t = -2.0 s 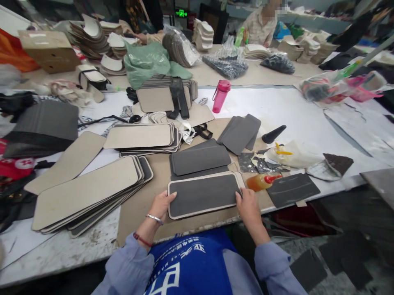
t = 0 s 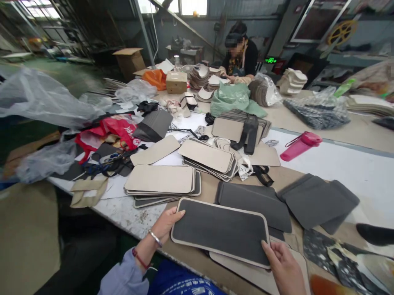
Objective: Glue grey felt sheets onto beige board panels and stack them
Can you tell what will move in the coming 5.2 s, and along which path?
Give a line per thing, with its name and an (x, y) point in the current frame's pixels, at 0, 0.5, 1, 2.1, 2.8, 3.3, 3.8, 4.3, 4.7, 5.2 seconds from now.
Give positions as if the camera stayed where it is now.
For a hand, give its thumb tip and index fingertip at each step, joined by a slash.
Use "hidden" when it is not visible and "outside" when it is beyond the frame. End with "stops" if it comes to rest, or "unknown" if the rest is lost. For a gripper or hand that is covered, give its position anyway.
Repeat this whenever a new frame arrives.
beige board panel faced with grey felt: (220, 232) (233, 212) (178, 236) (154, 223) stops
grey felt sheet: (255, 205) (255, 205) (255, 205) (255, 205) (255, 205) (255, 205) (253, 201) (257, 202) (256, 203) (350, 209)
left hand: (186, 212)/(188, 211) (206, 193)/(206, 195) (140, 224)/(142, 227) (124, 183)/(128, 181) (124, 186)/(123, 187) (171, 211)/(170, 204) (214, 212)/(214, 207) (239, 202)/(231, 200) (236, 201)/(228, 200) (223, 197)/(220, 193)
right hand: (262, 241)/(266, 248) (276, 229)/(282, 236) (211, 231)/(218, 236) (187, 185)/(189, 186) (192, 186)/(190, 187) (238, 215)/(244, 215) (230, 202)/(231, 203) (235, 205)/(232, 208) (235, 205)/(235, 210) outside

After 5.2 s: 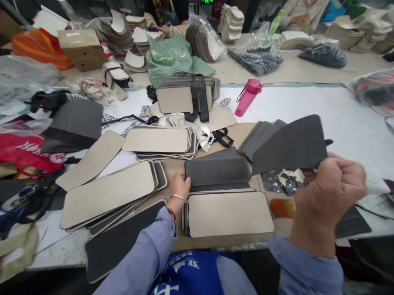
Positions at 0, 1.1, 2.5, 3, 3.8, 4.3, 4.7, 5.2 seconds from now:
grey felt sheet: (289, 146) (99, 214) (114, 191) (111, 191) (110, 193) (108, 193) (117, 192) (107, 195)
left hand: (191, 178)/(187, 175) (46, 229)/(63, 221) (65, 207)/(63, 214) (64, 207)/(62, 215) (64, 208)/(61, 217) (64, 207)/(63, 210) unknown
right hand: (332, 162)/(323, 156) (144, 190)/(155, 198) (142, 173)/(154, 177) (142, 172)/(149, 178) (139, 174)/(147, 179) (141, 173)/(149, 171) (139, 171)/(148, 171) (139, 178)/(149, 173)

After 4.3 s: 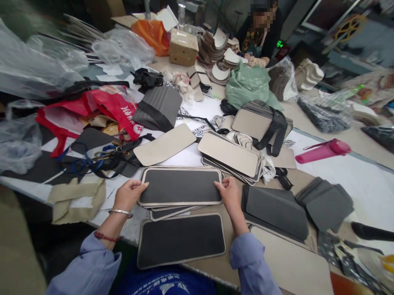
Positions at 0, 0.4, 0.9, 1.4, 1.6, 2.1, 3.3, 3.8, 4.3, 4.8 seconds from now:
grey felt sheet: (181, 186) (181, 186) (179, 187) (179, 186) (183, 195) (183, 256) (188, 260) (184, 248) (184, 242) (183, 246)
beige rounded rectangular board: (181, 187) (181, 187) (179, 187) (179, 187) (183, 197) (184, 262) (189, 264) (184, 251) (184, 245) (183, 248)
right hand: (217, 182)/(222, 183) (219, 179)/(221, 182) (215, 185)/(218, 183) (216, 184)/(218, 180) (233, 196)/(232, 189) (229, 259)/(223, 250) (226, 264)/(223, 251) (220, 253)/(218, 244) (221, 247)/(226, 252) (220, 247)/(228, 257)

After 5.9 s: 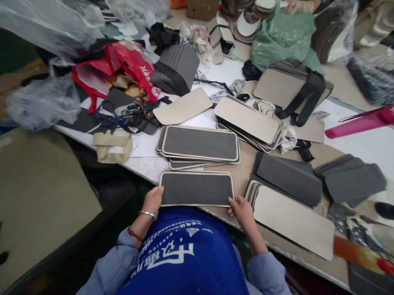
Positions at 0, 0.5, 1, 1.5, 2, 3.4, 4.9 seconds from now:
grey felt sheet: (289, 179) (289, 179) (289, 179) (289, 179) (289, 179) (343, 188) (246, 122)
left hand: (165, 186)/(166, 190) (163, 186)/(162, 192) (163, 186)/(161, 191) (184, 193)/(185, 185) (185, 193)/(185, 183) (287, 192)/(276, 194) (224, 105)/(219, 110)
right hand: (229, 198)/(232, 204) (227, 197)/(231, 204) (227, 197)/(230, 203) (230, 196)/(233, 194) (225, 178)/(218, 185) outside/(386, 205) (277, 137)/(276, 143)

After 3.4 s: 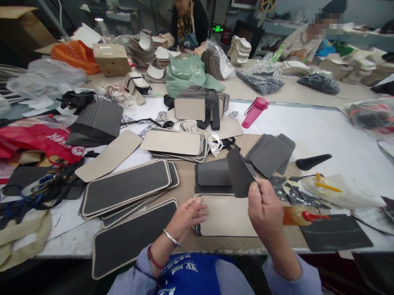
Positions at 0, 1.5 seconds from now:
grey felt sheet: (240, 173) (175, 142)
left hand: (200, 199)/(204, 201) (145, 140)/(142, 145)
right hand: (252, 186)/(246, 181) (198, 148)/(200, 153)

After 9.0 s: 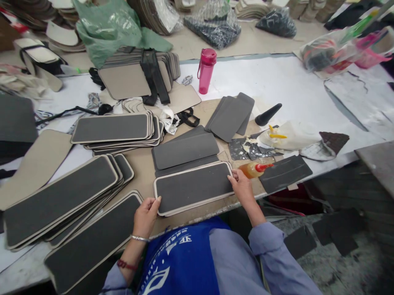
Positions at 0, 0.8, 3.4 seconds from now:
grey felt sheet: (193, 187) (194, 188) (219, 185)
tapered beige panel: (35, 166) (35, 166) (116, 178)
left hand: (161, 198)/(158, 207) (162, 198)/(157, 197) unknown
right hand: (230, 177)/(230, 173) (224, 175)/(228, 166) (207, 183)/(194, 182)

